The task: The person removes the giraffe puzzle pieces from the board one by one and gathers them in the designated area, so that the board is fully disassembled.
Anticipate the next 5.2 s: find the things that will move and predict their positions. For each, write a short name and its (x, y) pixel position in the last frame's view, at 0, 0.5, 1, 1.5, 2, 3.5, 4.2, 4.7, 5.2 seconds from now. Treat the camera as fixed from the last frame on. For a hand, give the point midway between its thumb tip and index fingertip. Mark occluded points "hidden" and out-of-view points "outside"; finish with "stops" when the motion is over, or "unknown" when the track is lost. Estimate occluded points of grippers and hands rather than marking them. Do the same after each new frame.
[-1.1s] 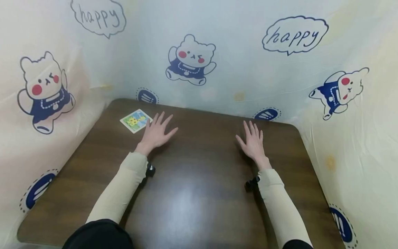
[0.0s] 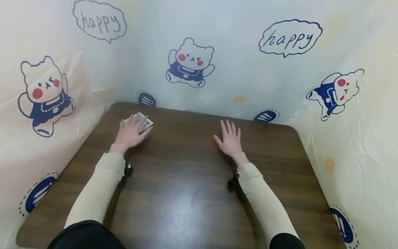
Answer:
giraffe puzzle board: (137, 123) (137, 123) (138, 124) (138, 125) (145, 128) (159, 135) (176, 139) (184, 141) (183, 142)
left hand: (142, 122) (126, 122) (125, 124) (126, 126) (133, 130) (146, 139) (163, 144) unknown
right hand: (212, 128) (183, 128) unknown

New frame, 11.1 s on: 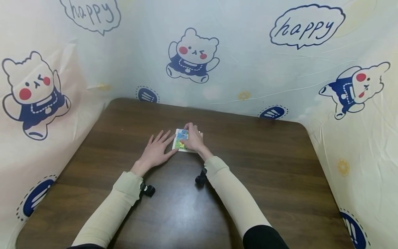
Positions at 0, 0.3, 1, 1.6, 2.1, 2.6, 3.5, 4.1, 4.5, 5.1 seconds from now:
blue and white corner puzzle piece: (182, 133) (181, 133) (182, 133) (184, 133) (197, 128) (226, 128) stops
right hand: (176, 134) (176, 134) (175, 134) (176, 133) (192, 128) (222, 127) (222, 128) (201, 132) (187, 133) (180, 135)

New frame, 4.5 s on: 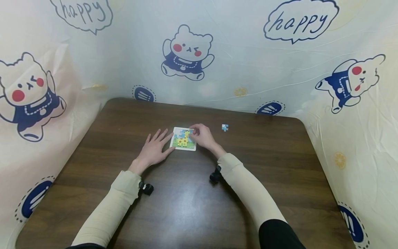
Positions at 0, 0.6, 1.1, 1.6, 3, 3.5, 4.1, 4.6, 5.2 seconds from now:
blue and yellow giraffe-head puzzle piece: (186, 133) (186, 133) (185, 133) (185, 133) (188, 132) (197, 132) (225, 129) (245, 129) (245, 129)
right hand: (184, 132) (177, 134) (176, 134) (177, 134) (183, 132) (193, 132) (220, 130) (241, 128) (242, 129)

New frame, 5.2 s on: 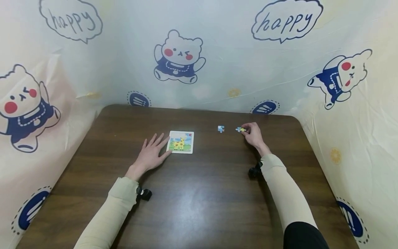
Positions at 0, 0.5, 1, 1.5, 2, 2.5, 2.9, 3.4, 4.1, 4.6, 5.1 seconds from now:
blue corner puzzle piece with red mark: (188, 136) (188, 136) (188, 136) (188, 136) (188, 136) (189, 135) (189, 135) (189, 135) (189, 135) (196, 133) (220, 127)
right hand: (237, 130) (234, 128) (211, 132) (188, 134) (182, 136) (181, 135) (183, 136) (183, 136) (183, 136) (191, 132) (215, 126)

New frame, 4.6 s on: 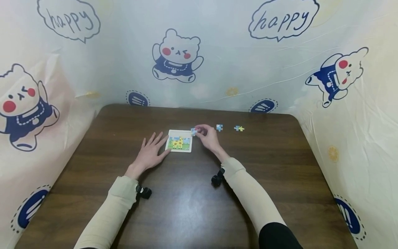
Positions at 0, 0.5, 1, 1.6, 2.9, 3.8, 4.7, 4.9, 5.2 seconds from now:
blue corner puzzle piece with red mark: (195, 131) (218, 126) (247, 125) (257, 129) stops
right hand: (190, 131) (214, 125) (243, 124) (254, 128) (214, 131) (171, 138) (168, 139) stops

